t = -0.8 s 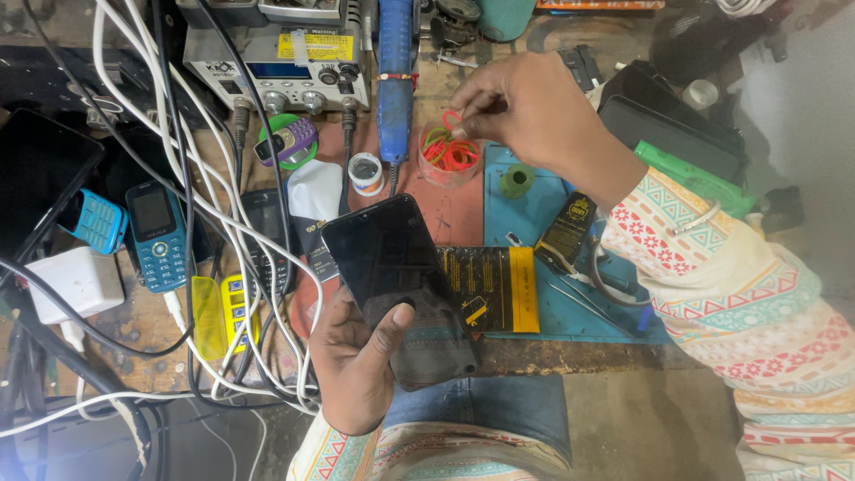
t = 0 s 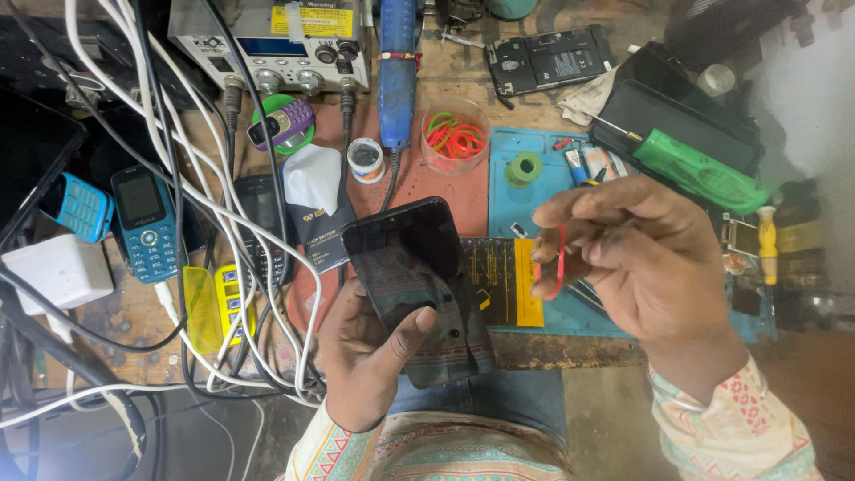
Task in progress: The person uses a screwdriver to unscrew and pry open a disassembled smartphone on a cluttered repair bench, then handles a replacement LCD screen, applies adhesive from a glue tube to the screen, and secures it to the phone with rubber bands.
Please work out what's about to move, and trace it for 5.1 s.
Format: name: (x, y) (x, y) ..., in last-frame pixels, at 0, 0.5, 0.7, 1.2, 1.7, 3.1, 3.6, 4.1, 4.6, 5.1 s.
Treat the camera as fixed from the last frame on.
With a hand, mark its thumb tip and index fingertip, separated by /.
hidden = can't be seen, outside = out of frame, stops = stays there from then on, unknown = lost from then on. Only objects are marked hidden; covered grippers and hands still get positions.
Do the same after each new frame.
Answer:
black smartphone: (418, 293) (416, 293) (422, 301) (466, 336) (368, 260) (389, 296) (422, 310) (434, 327) (367, 261) (454, 313)
red rubber band: (561, 257) (590, 296) (584, 278) (496, 304) (416, 252) (406, 285) (446, 305) (464, 320) (379, 251) (479, 310)
green rubber band: hidden hidden hidden hidden hidden hidden (450, 167) (412, 235) (412, 245) (471, 215)
left hand: (424, 318)/(409, 278) (422, 321)/(408, 286) (429, 332)/(414, 290) (471, 383)/(460, 254) (370, 280)/(301, 207) (382, 285)/(355, 243) (435, 303)/(422, 257) (448, 310)/(398, 236) (351, 250)/(266, 213) (460, 313)/(396, 240)
right hand: (597, 240)/(582, 209) (645, 254)/(615, 263) (579, 246)/(554, 226) (485, 335)/(479, 288) (614, 293)/(588, 312) (447, 143)/(441, 134) (467, 156)/(460, 148) (464, 216)/(461, 225) (560, 285)/(565, 272) (548, 190)/(562, 181)

